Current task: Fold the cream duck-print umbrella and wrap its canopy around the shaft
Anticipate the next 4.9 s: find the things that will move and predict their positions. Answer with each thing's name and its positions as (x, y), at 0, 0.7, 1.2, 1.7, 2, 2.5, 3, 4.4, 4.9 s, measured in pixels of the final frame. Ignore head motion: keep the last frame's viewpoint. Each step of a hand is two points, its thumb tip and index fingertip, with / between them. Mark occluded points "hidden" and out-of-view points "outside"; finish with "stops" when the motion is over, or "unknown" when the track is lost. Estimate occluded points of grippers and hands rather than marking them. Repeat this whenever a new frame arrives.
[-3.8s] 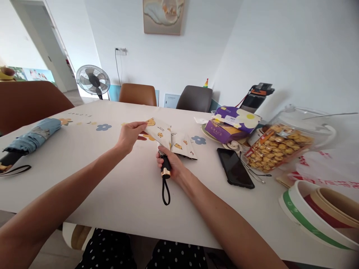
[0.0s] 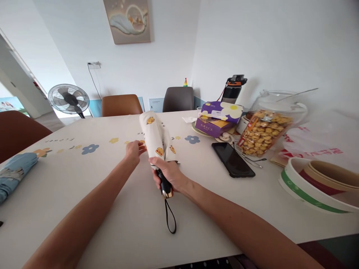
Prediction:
cream duck-print umbrella: (156, 143) (157, 151) (156, 151) (161, 151) (158, 150) (160, 149) (155, 152) (137, 159) (167, 145)
left hand: (140, 142)/(140, 142) (181, 158)/(187, 153) (187, 148)/(189, 149) (130, 148)/(132, 143) (126, 149)/(130, 149) (137, 157)/(137, 156) (133, 154)/(132, 150) (117, 141)/(132, 141) (136, 148)/(136, 145)
right hand: (150, 159)/(155, 170) (152, 162)/(151, 167) (152, 160)/(153, 166) (150, 165)/(152, 166) (152, 161)/(154, 164) (163, 147)/(160, 158) (156, 162)/(160, 167) (135, 185)/(133, 188) (153, 158)/(155, 163)

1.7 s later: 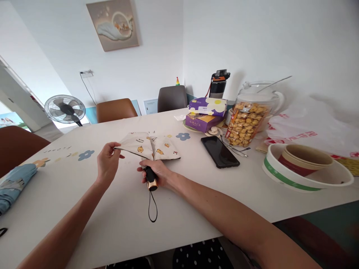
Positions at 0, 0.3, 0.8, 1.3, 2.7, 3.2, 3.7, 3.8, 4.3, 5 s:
cream duck-print umbrella: (150, 149) (147, 149) (148, 148) (145, 151) (126, 159) (154, 144) (156, 150) (144, 148) (146, 150) (150, 149)
left hand: (120, 149)/(121, 145) (115, 151)/(120, 151) (126, 157)/(127, 157) (124, 155)/(123, 152) (105, 144)/(122, 143) (124, 148)/(126, 147) (151, 148)/(154, 141) (165, 150)/(171, 148) (174, 152)/(179, 154) (131, 144)/(134, 139)
right hand: (140, 164)/(142, 164) (141, 160)/(144, 163) (151, 146)/(150, 156) (145, 160)/(150, 165) (123, 182)/(123, 185) (142, 156)/(144, 161) (140, 160)/(142, 163) stops

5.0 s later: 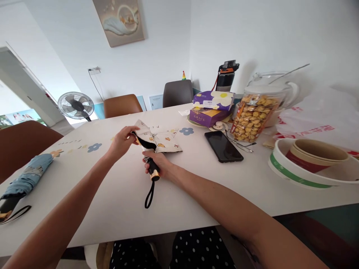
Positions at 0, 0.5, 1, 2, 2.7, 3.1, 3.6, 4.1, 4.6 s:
cream duck-print umbrella: (153, 142) (150, 143) (149, 140) (139, 150) (140, 148) (134, 150) (135, 151) (151, 147) (149, 147)
left hand: (134, 137)/(137, 132) (126, 146)/(128, 146) (122, 151)/(126, 152) (118, 127)/(124, 129) (137, 137)/(141, 141) (122, 135)/(135, 136) (123, 137)/(135, 139) (160, 152)/(164, 139) (163, 150)/(170, 141)
right hand: (143, 153)/(145, 155) (151, 139)/(146, 151) (149, 146)/(151, 151) (142, 163)/(145, 166) (141, 165)/(143, 169) (133, 166)/(135, 168) (131, 165)/(134, 167) (140, 156)/(140, 159) (140, 158)/(142, 160)

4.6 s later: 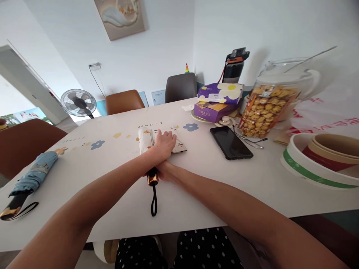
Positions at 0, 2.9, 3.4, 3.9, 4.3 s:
cream duck-print umbrella: (153, 143) hidden hidden (121, 138) (116, 136)

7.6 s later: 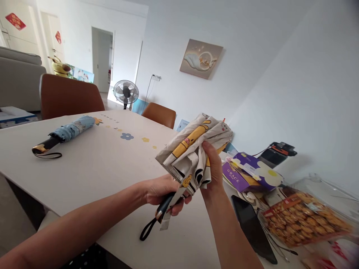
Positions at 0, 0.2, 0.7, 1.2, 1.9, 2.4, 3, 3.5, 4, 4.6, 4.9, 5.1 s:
cream duck-print umbrella: (192, 154) (193, 153) (193, 154) (201, 149) (200, 149) (193, 153) (204, 154) (212, 155) (211, 153) (213, 150) (203, 152) (201, 149)
left hand: (189, 195)/(187, 199) (187, 193)/(182, 194) (185, 186)/(181, 187) (176, 160)/(174, 161) (188, 182)/(178, 187) (156, 148)/(159, 141) (181, 166)/(191, 180) (190, 172)/(183, 182) (185, 179)/(185, 165) (192, 183)/(188, 173) (197, 187)/(191, 195) (193, 186)/(183, 193)
right hand: (207, 141)/(202, 135) (209, 142)/(200, 137) (198, 143)/(199, 136) (207, 141)/(212, 137) (205, 142)/(211, 137) (193, 143)/(194, 138) (219, 140)/(208, 136) (230, 142)/(219, 137) (220, 140)/(211, 141) (212, 144)/(212, 146) (205, 147)/(196, 146) (198, 146)/(192, 144)

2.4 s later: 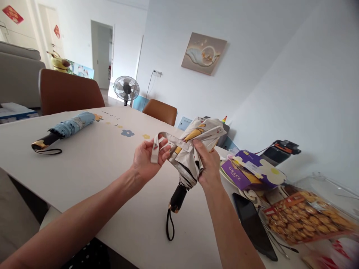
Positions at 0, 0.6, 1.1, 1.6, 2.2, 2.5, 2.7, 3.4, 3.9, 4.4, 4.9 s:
cream duck-print umbrella: (195, 150) (206, 151) (215, 153) (214, 150) (216, 147) (206, 149) (203, 147) (205, 143) (197, 148) (194, 153) (187, 163)
left hand: (157, 145)/(161, 137) (182, 163)/(192, 178) (192, 169)/(185, 180) (187, 177)/(187, 162) (194, 181)/(189, 170) (199, 185)/(193, 193) (195, 184)/(184, 191) (186, 177)/(181, 170) (186, 156)/(194, 162) (191, 181)/(190, 175) (188, 183)/(184, 178)
right hand: (196, 140)/(196, 135) (223, 137)/(211, 133) (234, 139)/(223, 134) (224, 137)/(214, 139) (215, 141)/(215, 143) (208, 144)/(199, 143) (201, 143)/(194, 141) (193, 145)/(193, 142) (187, 155)/(184, 148) (187, 169)/(176, 148) (207, 146)/(213, 129)

